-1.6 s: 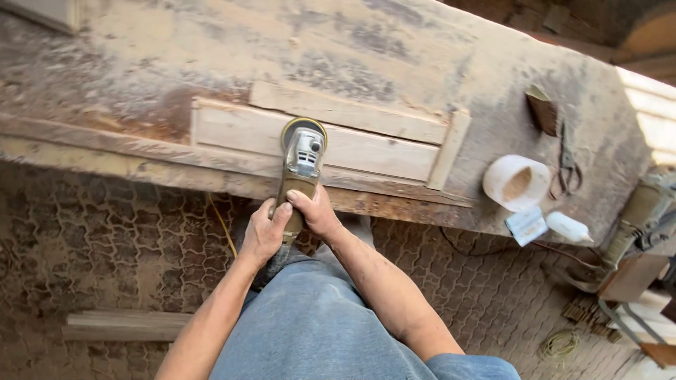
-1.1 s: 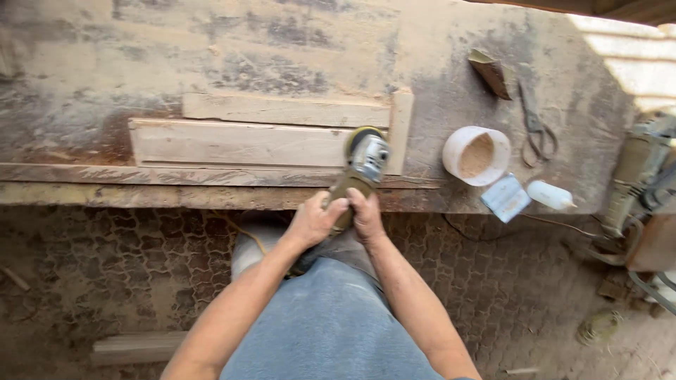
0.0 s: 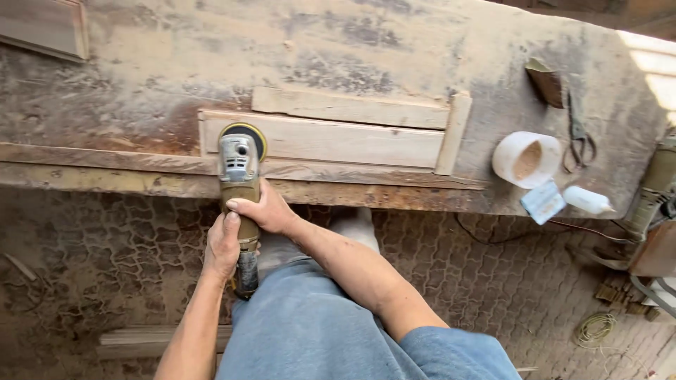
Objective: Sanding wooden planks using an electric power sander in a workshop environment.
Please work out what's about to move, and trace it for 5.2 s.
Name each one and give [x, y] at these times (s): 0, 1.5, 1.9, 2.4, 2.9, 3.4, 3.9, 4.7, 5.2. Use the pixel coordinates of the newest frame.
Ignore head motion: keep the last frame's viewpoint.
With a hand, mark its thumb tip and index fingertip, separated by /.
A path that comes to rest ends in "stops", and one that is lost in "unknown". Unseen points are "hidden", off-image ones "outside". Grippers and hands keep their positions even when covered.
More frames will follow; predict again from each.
electric disc sander: [241, 185] [223, 183] [302, 180] [335, 169] [266, 159] [414, 168] [288, 237] [166, 312] [170, 320]
grooved wooden plank: [322, 141] [322, 141] [322, 141] [322, 141] [322, 141] [322, 141] [322, 141] [334, 160] [346, 176]
left hand: [236, 210]/[250, 213] [214, 207]/[233, 210] [293, 207]/[288, 208] [326, 194]/[323, 197] [260, 182]/[274, 190] [403, 191]/[384, 197] [320, 274]/[299, 240] [207, 326]/[186, 312] [208, 330]/[184, 316]
right hand: [235, 203]/[239, 183] [214, 201]/[221, 180] [296, 198]/[292, 184] [329, 185]/[322, 178] [262, 175]/[261, 165] [409, 184]/[397, 176] [338, 223]/[334, 187] [371, 179]/[383, 173] [324, 206]/[321, 198]

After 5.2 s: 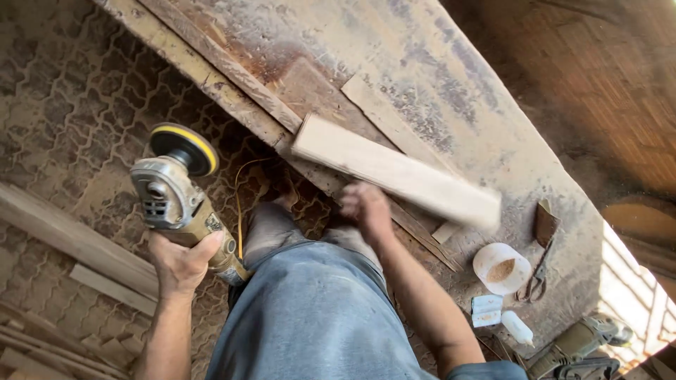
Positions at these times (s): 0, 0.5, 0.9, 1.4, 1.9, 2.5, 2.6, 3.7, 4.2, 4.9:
electric disc sander: [182, 201] [215, 214] [247, 210] [257, 197] [301, 157] [306, 155] [306, 155] [294, 194] [315, 210] [317, 198]
grooved wooden plank: [396, 174] [344, 187] [353, 182] [376, 192] [376, 170] [380, 165] [380, 165] [380, 121] [393, 105] [396, 107]
left hand: [215, 233]/[195, 207] [246, 243]/[219, 219] [270, 238]/[241, 216] [277, 225]/[247, 196] [313, 189]/[282, 160] [315, 186]/[286, 158] [315, 186]/[286, 159] [308, 229]/[264, 190] [318, 247]/[280, 198] [324, 236]/[287, 192]
right hand: [359, 189]/[354, 184] [364, 242]/[388, 200] [389, 197]/[398, 192] [393, 203]/[384, 216] [390, 191]/[389, 210] [390, 188]/[392, 209] [390, 188]/[392, 210] [375, 191]/[370, 189] [376, 150]/[370, 147] [374, 151]/[369, 149]

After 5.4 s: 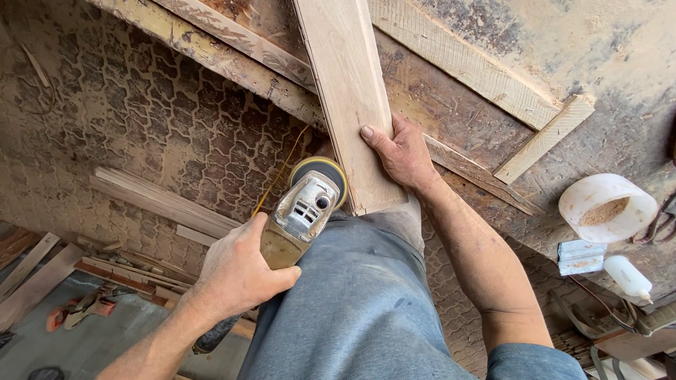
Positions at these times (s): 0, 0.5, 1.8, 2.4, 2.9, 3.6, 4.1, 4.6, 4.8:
electric disc sander: [298, 222] [298, 242] [215, 221] outside [103, 242] [101, 206] [69, 141] [210, 173] [321, 184]
grooved wooden plank: [350, 93] [354, 88] [314, 93] [333, 152] [452, 107] outside outside stops
left hand: [291, 273]/[263, 215] [286, 291]/[263, 230] [233, 265]/[216, 226] [42, 327]/outside [134, 251]/[96, 236] [124, 212]/[102, 187] [111, 174]/[77, 130] [194, 219]/[211, 142] [298, 230]/[327, 175]
right hand: [364, 129]/[366, 122] [374, 119]/[367, 115] [399, 152]/[418, 127] [224, 286]/[201, 217] [472, 168]/[521, 157] outside [137, 185]/[134, 131] [200, 266]/[213, 172] [292, 262]/[336, 189]

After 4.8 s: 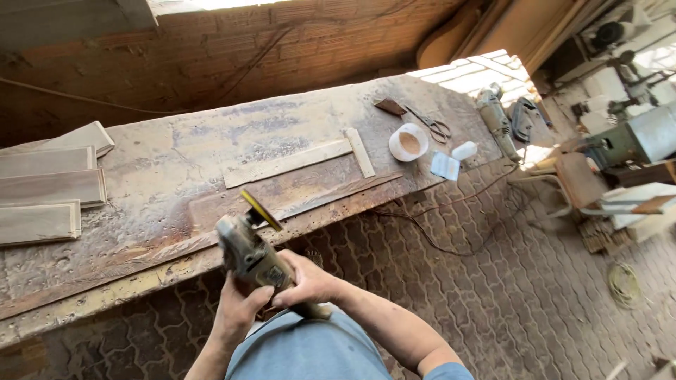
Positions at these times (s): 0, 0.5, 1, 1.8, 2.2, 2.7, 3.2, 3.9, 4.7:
electric disc sander: [257, 262] [365, 126] [370, 126] hidden hidden hidden hidden hidden [53, 155]
grooved wooden plank: [38, 224] [38, 224] [38, 224] [38, 224] [37, 304] [71, 314] [47, 323] [71, 317] [67, 269]
stack of wooden planks: [53, 171] [53, 171] [53, 171] [53, 171] [73, 249] [61, 295] [43, 306] [56, 301] [24, 260]
left hand: [270, 291]/[259, 262] [268, 286]/[256, 293] [270, 304]/[255, 315] [139, 308]/[147, 315] [102, 298]/[119, 298] [151, 306]/[155, 315] [140, 320]/[137, 331] outside outside
right hand: [279, 301]/[269, 263] [356, 163]/[377, 148] [378, 167]/[397, 144] [196, 250]/[191, 227] [120, 247]/[115, 211] [139, 274]/[162, 270] [134, 301]/[154, 281] [162, 278]/[152, 253] [151, 254]/[143, 242]

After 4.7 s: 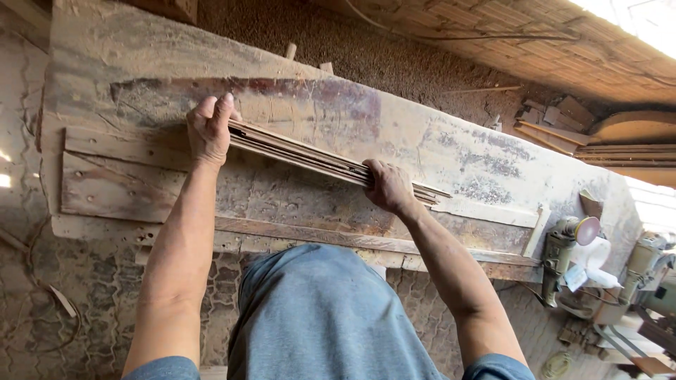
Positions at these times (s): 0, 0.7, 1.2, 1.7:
grooved wooden plank: [322, 165] [331, 162] [432, 174] [628, 379]
stack of wooden planks: [327, 160] [334, 155] [431, 161] [632, 369]
left hand: [228, 96]/[233, 113] [229, 121]/[232, 121] [304, 258]/[299, 263] outside
right hand: [368, 184]/[366, 164] [376, 178]/[381, 152] [468, 239]/[477, 219] outside

